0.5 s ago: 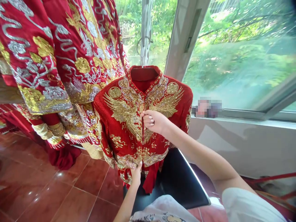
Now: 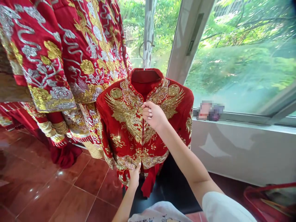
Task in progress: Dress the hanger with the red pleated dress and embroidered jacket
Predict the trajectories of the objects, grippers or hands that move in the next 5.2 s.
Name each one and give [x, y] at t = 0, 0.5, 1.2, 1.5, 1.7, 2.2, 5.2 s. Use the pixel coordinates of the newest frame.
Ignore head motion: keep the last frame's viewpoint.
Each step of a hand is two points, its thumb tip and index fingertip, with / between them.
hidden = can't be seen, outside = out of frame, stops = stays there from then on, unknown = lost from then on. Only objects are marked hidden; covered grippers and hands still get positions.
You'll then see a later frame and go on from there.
red jacket with gold embroidery: [143, 126] [145, 122] [145, 123] [145, 125] [145, 126] [154, 123] hidden
right hand: [144, 102]/[146, 105] [173, 87]/[174, 81] [180, 83]/[179, 94] [144, 96]/[151, 109] [143, 107]/[148, 114] [148, 170]/[155, 178] unknown

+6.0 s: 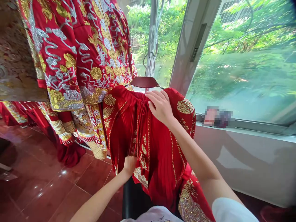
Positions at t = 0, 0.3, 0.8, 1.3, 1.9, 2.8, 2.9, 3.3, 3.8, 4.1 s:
red pleated dress: [148, 142] [151, 145] [146, 143] [153, 142] [153, 143] [153, 144] [152, 144] [151, 146] [149, 152] [148, 156]
left hand: [137, 160]/[138, 164] [147, 124]/[145, 122] [138, 135]/[140, 138] [140, 135]/[135, 136] [142, 122]/[143, 124] [130, 99]/[119, 97] [127, 102]/[117, 97] [97, 89]/[99, 89] [99, 119]/[99, 121] [94, 125]/[94, 127]
right hand: [150, 102]/[143, 98] [150, 110]/[149, 109] [156, 133]/[162, 135] unknown

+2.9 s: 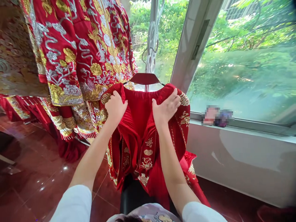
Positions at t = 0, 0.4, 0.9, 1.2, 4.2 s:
red pleated dress: [147, 139] [147, 140] [144, 147] [143, 152] [153, 141]
left hand: [126, 99]/[116, 94] [97, 85]/[98, 85] [98, 115]/[98, 117] [93, 120]/[94, 122] [165, 84]/[166, 84]
right hand: [160, 98]/[175, 89] [198, 90]/[193, 86] [187, 110]/[181, 111] [191, 109]/[185, 110] [189, 91]/[184, 99]

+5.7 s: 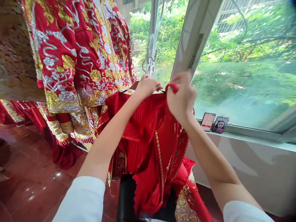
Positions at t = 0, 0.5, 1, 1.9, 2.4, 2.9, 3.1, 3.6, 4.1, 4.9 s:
red pleated dress: [149, 145] [147, 145] [146, 144] [143, 142] [143, 139] [147, 138] [147, 136] [145, 141] [145, 139] [147, 138]
dark red hanger: [139, 85] [144, 84] [140, 86] [146, 85] stops
left hand: [160, 86]/[157, 91] [119, 89]/[114, 88] unknown
right hand: [171, 90]/[170, 83] [162, 90]/[162, 89] [140, 87]/[148, 89] [159, 94]/[155, 88] [163, 92]/[160, 93] [163, 92]/[162, 94] [169, 109]/[169, 108] [146, 132]/[156, 142] [139, 132]/[142, 134] [146, 161]/[147, 163]

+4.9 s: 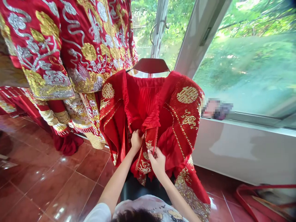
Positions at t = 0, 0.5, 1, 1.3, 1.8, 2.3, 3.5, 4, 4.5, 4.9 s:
red pleated dress: [149, 126] [150, 128] [150, 128] [151, 127] [149, 125] [149, 127] [151, 125] [149, 122] [150, 119] [147, 123]
left hand: [142, 135]/[141, 132] [136, 153]/[136, 156] [135, 154]/[133, 155] [136, 150]/[138, 153] [137, 149]/[138, 154] [135, 142]/[138, 147] [141, 136]/[144, 139] unknown
right hand: [150, 150]/[150, 151] [141, 152]/[142, 152] [136, 151]/[137, 157] [137, 149]/[138, 153] [138, 139]/[137, 142] [137, 140]/[139, 146] [144, 132]/[147, 139] [140, 125]/[141, 132] stops

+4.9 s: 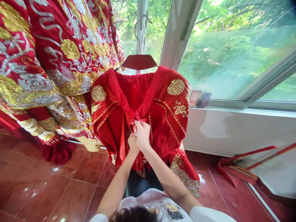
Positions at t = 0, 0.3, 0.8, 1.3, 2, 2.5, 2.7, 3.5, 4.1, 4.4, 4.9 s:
left hand: [136, 136]/[140, 137] [135, 130]/[135, 130] [135, 121]/[136, 120] [138, 135]/[139, 137] [134, 135]/[137, 136] [134, 125]/[134, 125] [132, 124]/[128, 121] [130, 133]/[127, 130] [131, 134]/[133, 135] [135, 128]/[136, 136] [120, 119]/[121, 121]
right hand: [136, 122]/[137, 129] [141, 125]/[140, 126] [137, 116]/[135, 120] [137, 125]/[139, 130] [136, 130]/[136, 131] [135, 132]/[135, 133] [135, 132]/[135, 135] [133, 133]/[134, 135] [134, 133]/[135, 136] [135, 131]/[134, 132] [147, 123]/[145, 122]

